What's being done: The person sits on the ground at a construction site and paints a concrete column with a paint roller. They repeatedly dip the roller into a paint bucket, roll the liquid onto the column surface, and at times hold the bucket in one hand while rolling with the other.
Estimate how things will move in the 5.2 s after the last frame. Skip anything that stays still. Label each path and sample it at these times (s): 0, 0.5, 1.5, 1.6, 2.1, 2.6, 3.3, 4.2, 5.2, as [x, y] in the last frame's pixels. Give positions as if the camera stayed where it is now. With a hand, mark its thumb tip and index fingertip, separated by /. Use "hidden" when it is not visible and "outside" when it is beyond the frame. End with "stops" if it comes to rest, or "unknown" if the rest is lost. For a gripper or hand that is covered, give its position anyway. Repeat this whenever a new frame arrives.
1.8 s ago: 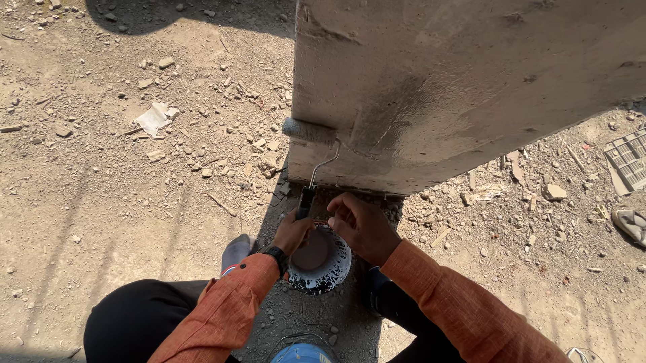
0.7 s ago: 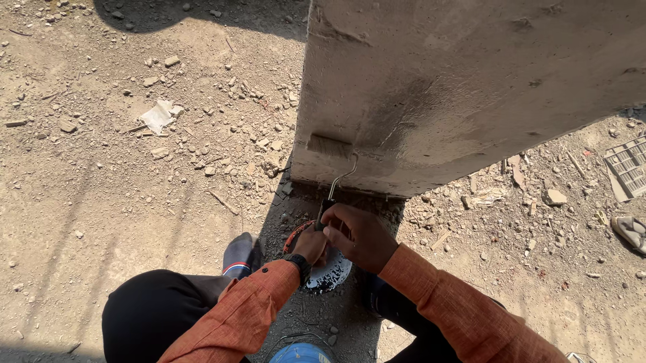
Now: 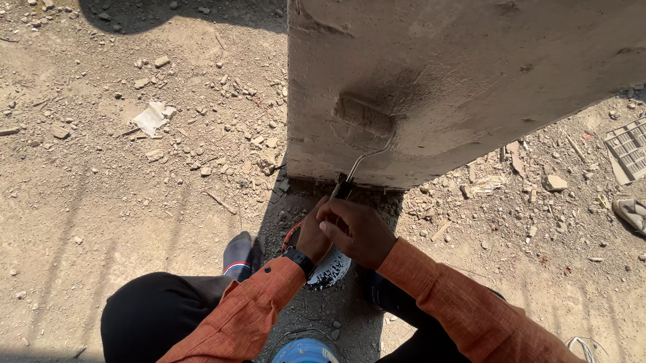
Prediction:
small paint roller with black handle: [363, 116] [332, 152] [320, 164] [322, 162] [307, 166] [311, 149] [302, 161] [291, 164] [294, 156]
left hand: [339, 216]/[340, 211] [329, 234]/[335, 233] [327, 232]/[328, 241] [327, 225]/[330, 238] [324, 221]/[323, 232] [319, 228]/[317, 229] [316, 216]/[315, 225] [309, 214]/[309, 223] [302, 216]/[302, 226]
right hand: [325, 227]/[323, 221] [325, 227]/[323, 220] [326, 227]/[325, 221] [326, 227]/[325, 221] [328, 225]/[327, 220] [357, 199]/[356, 195] [354, 204]/[353, 199] [371, 203]/[370, 199] [362, 211]/[361, 206]

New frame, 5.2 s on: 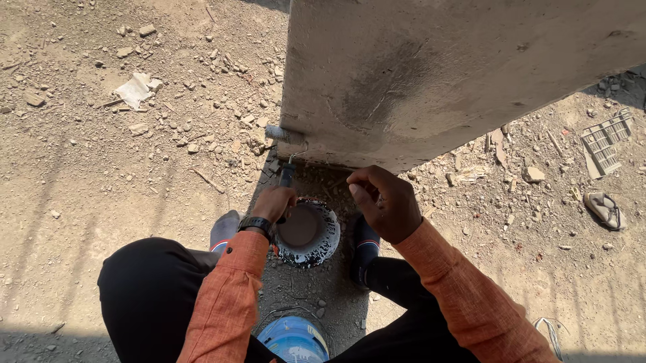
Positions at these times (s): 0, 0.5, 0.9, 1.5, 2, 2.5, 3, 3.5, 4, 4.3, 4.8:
small paint roller with black handle: [286, 135] [281, 133] [275, 129] [363, 60] [356, 108] outside [589, 76] [636, 61] [578, 86] [629, 58] [562, 86]
left hand: [292, 196]/[291, 206] [288, 198]/[286, 205] [288, 197]/[286, 204] [351, 222]/[342, 212] [378, 197]/[365, 157] [308, 270]/[304, 243] [295, 252]/[288, 239] [317, 261]/[304, 253] [307, 269]/[297, 258] [318, 269]/[308, 256] [311, 264]/[297, 254]
right hand: [354, 187]/[353, 182] [353, 190]/[352, 184] [347, 188]/[346, 183] [424, 193]/[444, 185] [346, 196]/[344, 185] [485, 170]/[496, 186] [475, 161]/[480, 170] [480, 150]/[487, 156] [464, 161]/[472, 167] [497, 159]/[501, 166] [461, 165]/[465, 170]

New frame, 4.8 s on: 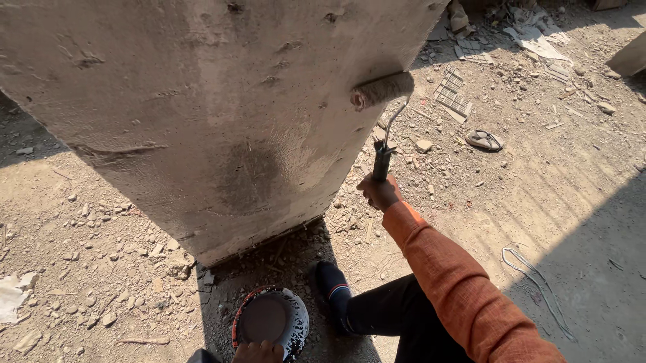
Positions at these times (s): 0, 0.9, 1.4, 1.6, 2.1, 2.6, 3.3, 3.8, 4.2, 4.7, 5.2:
small paint roller with black handle: [383, 91] [359, 140] [369, 112] [427, 48] [393, 82] [376, 95] [374, 116] [348, 164] [375, 117] [329, 182] [431, 60]
left hand: [292, 352]/[273, 352] [295, 355]/[271, 348] outside/[258, 360] outside/[268, 355] outside/[266, 362] outside/[270, 357] outside/[268, 359] stops
right hand: [358, 182]/[363, 184] [360, 214]/[368, 216] [338, 202]/[343, 204] [361, 164]/[368, 170] [353, 182]/[358, 187] [356, 190]/[367, 193] [337, 204]/[348, 213] [348, 240]/[358, 245] [333, 207]/[341, 212] [327, 255]/[334, 254] [351, 172]/[367, 176]

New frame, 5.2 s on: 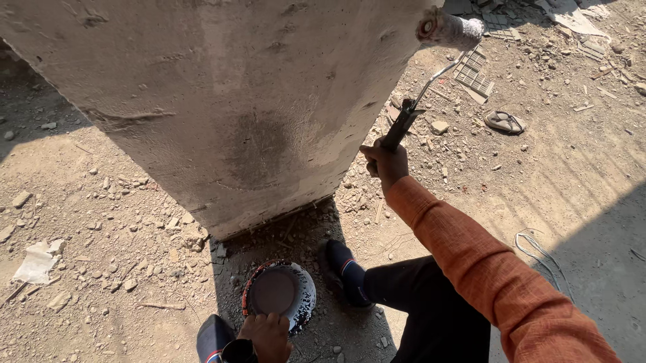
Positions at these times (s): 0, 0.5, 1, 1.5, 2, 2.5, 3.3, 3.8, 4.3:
small paint roller with black handle: [450, 30] [351, 120] [365, 102] [364, 84] [379, 84] [341, 131] [338, 133] [372, 56] [299, 164]
left hand: [289, 350]/[279, 329] [288, 340]/[277, 320] [294, 338]/[284, 316] [294, 336]/[284, 317] [300, 328]/[290, 317] [298, 296]/[285, 275] [310, 319]/[305, 304] [300, 332]/[297, 326] [296, 342]/[287, 323]
right hand: [361, 150]/[377, 154] [332, 193]/[341, 207] [339, 186]/[345, 193] [329, 186]/[334, 198] [326, 179]/[330, 192] [288, 222]/[295, 227] [315, 229]/[324, 239] [313, 173]/[323, 184] [297, 247]/[306, 254]

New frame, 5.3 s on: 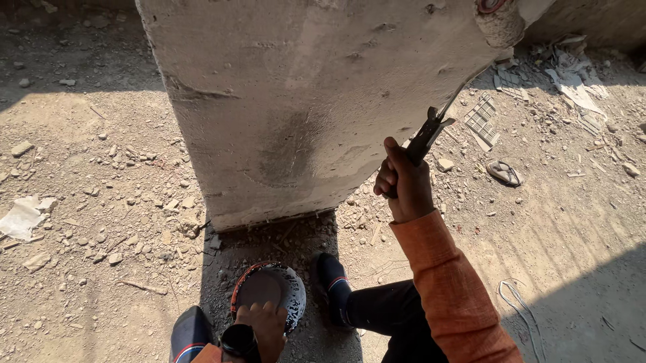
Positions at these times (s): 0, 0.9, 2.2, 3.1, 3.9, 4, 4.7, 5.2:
small paint roller with black handle: [500, 20] [477, 7] outside [438, 15] outside outside [351, 54] [332, 62]
left hand: [283, 343]/[277, 319] [287, 331]/[282, 308] [264, 280]/[263, 282] [254, 292]/[251, 299] [298, 293]/[292, 292] [296, 308]/[288, 299] [291, 327]/[287, 304] [290, 316]/[284, 295]
right hand: [384, 148]/[393, 170] [444, 147]/[413, 162] [432, 137]/[401, 149] [420, 146]/[395, 156] [428, 115]/[398, 131] [448, 87]/[411, 106] [346, 174]/[333, 186] [328, 183]/[320, 196]

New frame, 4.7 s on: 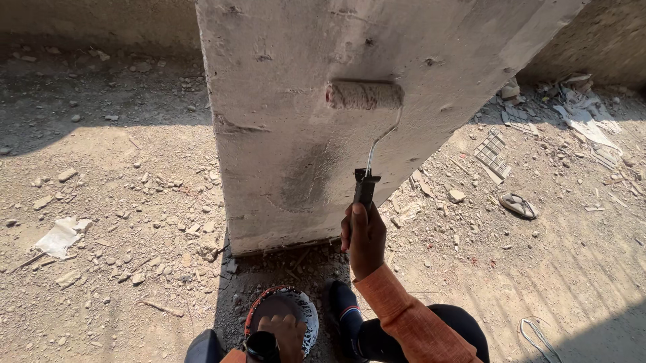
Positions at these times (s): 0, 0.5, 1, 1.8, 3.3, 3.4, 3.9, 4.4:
small paint roller with black handle: [364, 96] [347, 103] [361, 35] [327, 99] [292, 193] [305, 167] [302, 210] [285, 183]
left hand: [303, 357]/[299, 333] [302, 343]/[297, 322] [332, 251]/[326, 237] [326, 239]/[312, 212] [309, 308]/[300, 280] [313, 291]/[306, 262] [308, 324]/[304, 291] [317, 292]/[310, 262]
right hand: [359, 201]/[348, 212] [343, 209]/[335, 221] [348, 180]/[337, 194] [321, 211]/[307, 219] [299, 279]/[295, 283] [305, 264]/[300, 266] [298, 297]/[295, 293] [301, 268]/[303, 262]

